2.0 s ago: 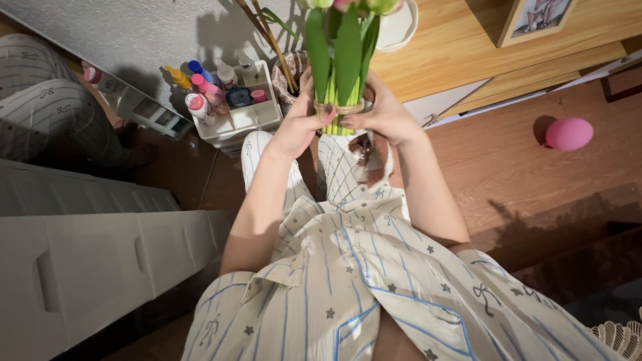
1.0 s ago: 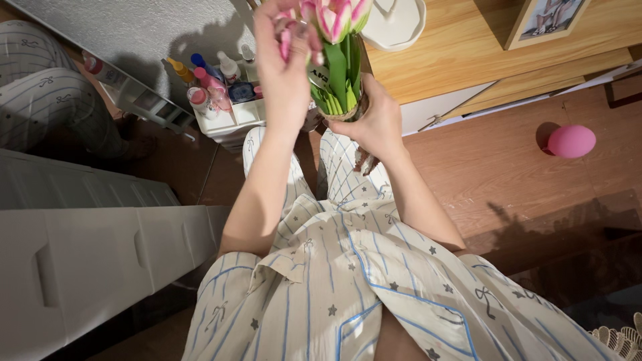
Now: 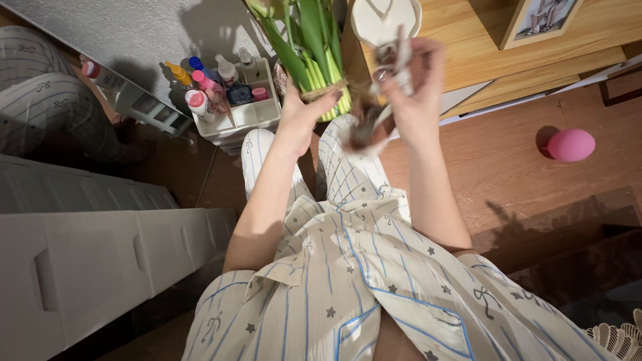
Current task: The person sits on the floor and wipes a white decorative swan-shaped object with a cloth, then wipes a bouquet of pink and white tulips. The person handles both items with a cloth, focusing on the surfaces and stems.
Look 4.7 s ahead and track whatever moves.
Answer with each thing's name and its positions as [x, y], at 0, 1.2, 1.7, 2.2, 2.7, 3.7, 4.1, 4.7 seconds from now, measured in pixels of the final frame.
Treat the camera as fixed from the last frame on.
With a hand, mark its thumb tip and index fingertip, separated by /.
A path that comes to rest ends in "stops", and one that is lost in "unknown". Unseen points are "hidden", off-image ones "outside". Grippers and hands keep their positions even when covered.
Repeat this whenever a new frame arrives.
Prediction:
pink and white tulip bouquet: [309, 50] [339, 58] [341, 69] [328, 59] [306, 48] [324, 52] [326, 65] [330, 74]
brown and white striped cloth: [379, 100] [325, 81] [394, 55] [328, 63] [347, 88] [328, 80] [397, 54] [358, 57]
left hand: [335, 99]/[318, 63] [329, 132]/[334, 98] [335, 140]/[329, 91] [319, 106]/[329, 89] [302, 88]/[315, 65] [317, 101]/[325, 80] [325, 109]/[336, 86] [327, 113]/[338, 93]
right hand: [375, 72]/[408, 37] [338, 105]/[325, 99] [409, 32]/outside [357, 85]/[342, 75] [365, 93]/[363, 71] [355, 109]/[341, 97] [411, 37]/[430, 12] [383, 66]/[368, 45]

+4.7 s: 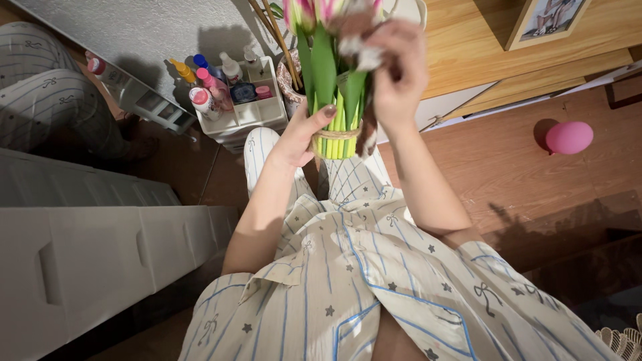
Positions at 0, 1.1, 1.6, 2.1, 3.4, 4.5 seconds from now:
pink and white tulip bouquet: [333, 72] [316, 60] [270, 47] [264, 43] [350, 86] [335, 111]
brown and white striped cloth: [361, 55] [386, 78] [333, 132] [341, 88] [375, 134] [372, 69]
left hand: [329, 110]/[340, 91] [324, 121]/[325, 76] [321, 95]/[299, 65] [324, 83]/[295, 54] [361, 118]/[354, 94] [357, 116]/[338, 92]
right hand: [386, 64]/[371, 43] [423, 26]/outside [324, 111]/[338, 51] [321, 101]/[349, 45] [389, 79]/[390, 68] [381, 74]/[378, 64]

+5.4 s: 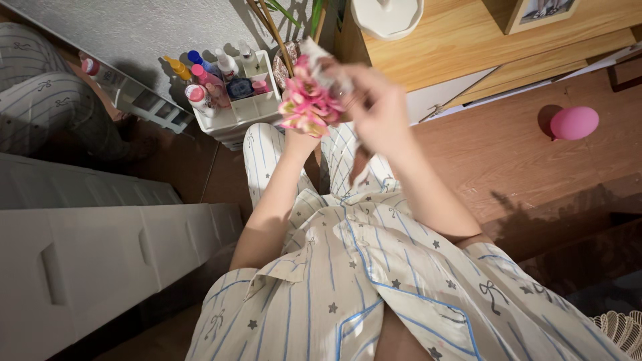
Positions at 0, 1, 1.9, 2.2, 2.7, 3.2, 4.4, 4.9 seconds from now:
pink and white tulip bouquet: [309, 100] [314, 128] [331, 116] [314, 90] [311, 101] [315, 93] [317, 107] [309, 96]
brown and white striped cloth: [336, 85] [349, 95] [375, 45] [388, 67] [340, 94] [369, 47] [348, 71] [343, 114]
left hand: [332, 93]/[319, 68] [308, 107]/[336, 90] [341, 134]/[343, 95] [337, 106]/[328, 91] [337, 94]/[341, 65] [328, 90]/[310, 67] [328, 98]/[319, 78] [335, 96]/[317, 69]
right hand: [336, 90]/[329, 72] [360, 95]/[349, 96] [380, 59]/[401, 8] [393, 65]/[378, 37] [376, 109]/[335, 93] [403, 67]/[376, 41] [387, 95]/[354, 73] [370, 113]/[331, 106]

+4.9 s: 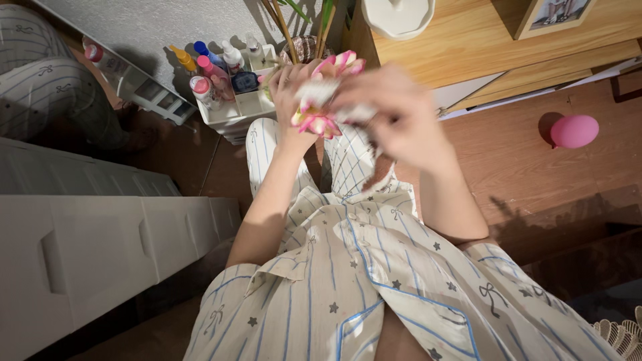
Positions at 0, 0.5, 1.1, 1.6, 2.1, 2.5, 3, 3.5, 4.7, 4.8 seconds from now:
pink and white tulip bouquet: [317, 92] [300, 86] [299, 72] [314, 73] [312, 76] [314, 89] [315, 70] [324, 89] [324, 115] [328, 113]
brown and white striped cloth: [353, 112] [385, 86] [364, 85] [336, 100] [362, 107] [355, 81] [312, 112] [381, 79] [349, 89] [366, 57]
left hand: [342, 94]/[326, 65] [328, 101]/[317, 78] [326, 87]/[309, 60] [336, 95]/[326, 80] [338, 99]/[330, 74] [341, 96]/[337, 81] [335, 86]/[335, 71] [339, 91]/[321, 75] [345, 101]/[342, 72] [346, 108]/[339, 81]
right hand: [380, 112]/[342, 104] [399, 48]/[392, 21] [371, 85]/[364, 60] [370, 96]/[338, 86] [356, 88]/[350, 62] [372, 82]/[362, 60] [347, 116]/[327, 118] [395, 65]/[379, 53] [370, 85]/[344, 78] [394, 64]/[378, 38]

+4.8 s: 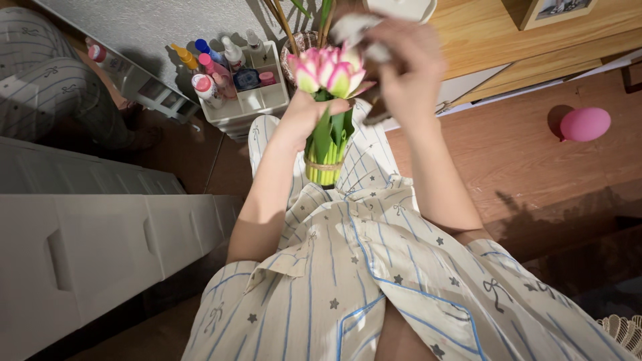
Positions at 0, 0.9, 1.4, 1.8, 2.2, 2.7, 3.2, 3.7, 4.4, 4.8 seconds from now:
pink and white tulip bouquet: [327, 110] [318, 111] [324, 95] [326, 104] [308, 98] [290, 98] [296, 93] [324, 90] [321, 71] [319, 67]
brown and white striped cloth: [363, 52] [356, 83] [374, 82] [395, 73] [372, 116] [352, 84] [356, 60] [352, 58] [404, 60] [365, 115]
left hand: [345, 105]/[338, 77] [311, 97]/[335, 85] [335, 120]/[341, 82] [341, 120]/[337, 94] [336, 107]/[333, 89] [319, 104]/[318, 81] [326, 97]/[304, 69] [344, 103]/[335, 81] [343, 97]/[331, 66] [349, 92]/[333, 67]
right hand: [392, 59]/[374, 33] [381, 81]/[367, 71] [368, 63]/[363, 35] [406, 39]/[400, 17] [379, 102]/[363, 98] [364, 87]/[355, 78] [373, 71]/[364, 58] [367, 69]/[361, 52] [419, 50]/[424, 28] [366, 78]/[368, 57]

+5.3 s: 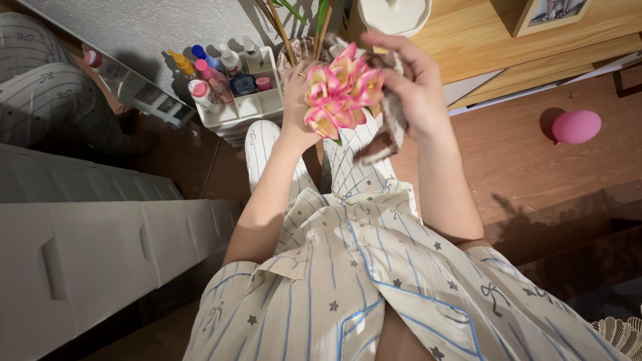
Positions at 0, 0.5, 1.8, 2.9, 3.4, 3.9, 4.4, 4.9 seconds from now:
pink and white tulip bouquet: [336, 90] [330, 101] [317, 81] [326, 112] [330, 116] [299, 86] [302, 69] [327, 51]
brown and white striped cloth: [387, 110] [375, 96] [394, 55] [340, 87] [355, 89] [361, 95] [351, 150] [353, 124]
left hand: [348, 96]/[335, 77] [343, 112]/[346, 92] [332, 90]/[319, 70] [338, 112]/[343, 78] [337, 114]/[350, 106] [296, 70]/[301, 61] [296, 65]/[270, 32] [320, 55]/[285, 35]
right hand: [380, 77]/[372, 40] [377, 96]/[360, 81] [408, 66]/[397, 49] [353, 77]/[341, 70] [362, 95]/[354, 80] [367, 83]/[368, 63] [319, 144]/[325, 85] [326, 115]/[356, 69]

